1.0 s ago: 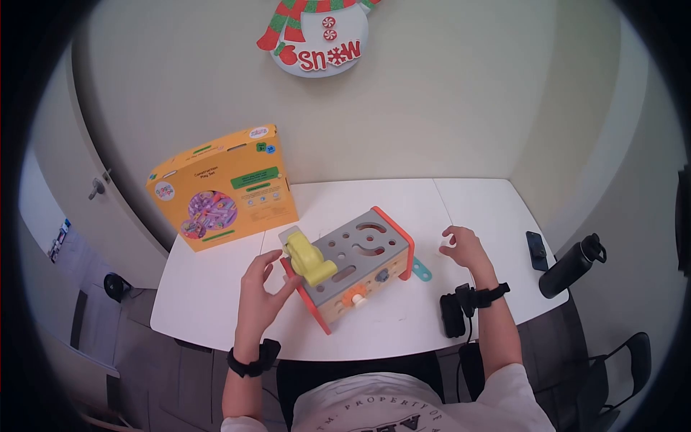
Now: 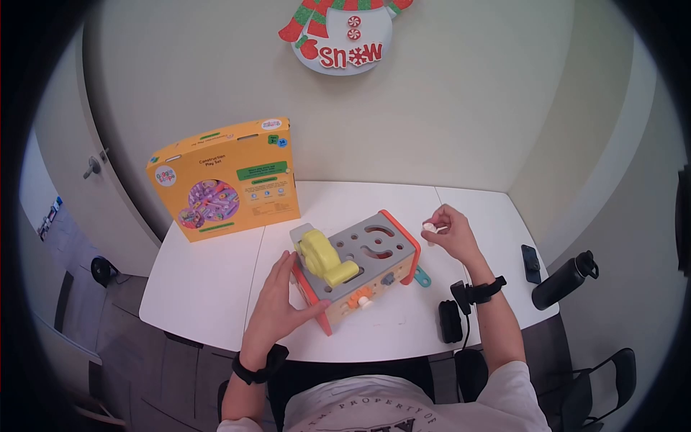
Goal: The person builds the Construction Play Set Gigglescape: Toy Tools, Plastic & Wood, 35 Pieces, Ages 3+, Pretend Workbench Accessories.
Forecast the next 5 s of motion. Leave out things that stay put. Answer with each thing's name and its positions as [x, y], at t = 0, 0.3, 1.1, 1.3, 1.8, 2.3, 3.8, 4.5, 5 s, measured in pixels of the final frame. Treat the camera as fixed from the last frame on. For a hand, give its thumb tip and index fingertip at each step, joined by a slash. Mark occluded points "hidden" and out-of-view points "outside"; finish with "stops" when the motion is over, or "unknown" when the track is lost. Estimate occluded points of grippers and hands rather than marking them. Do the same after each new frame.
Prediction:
white toy bolt: [430, 230] [406, 234] [403, 237] stops
right hand: [422, 234]/[429, 225] [405, 237]/[403, 220] [399, 235]/[414, 234] [389, 235]/[419, 237] [397, 243]/[402, 234] [390, 237]/[411, 236] [394, 239]/[418, 235] [390, 238]/[413, 238] [396, 247]/[417, 243]

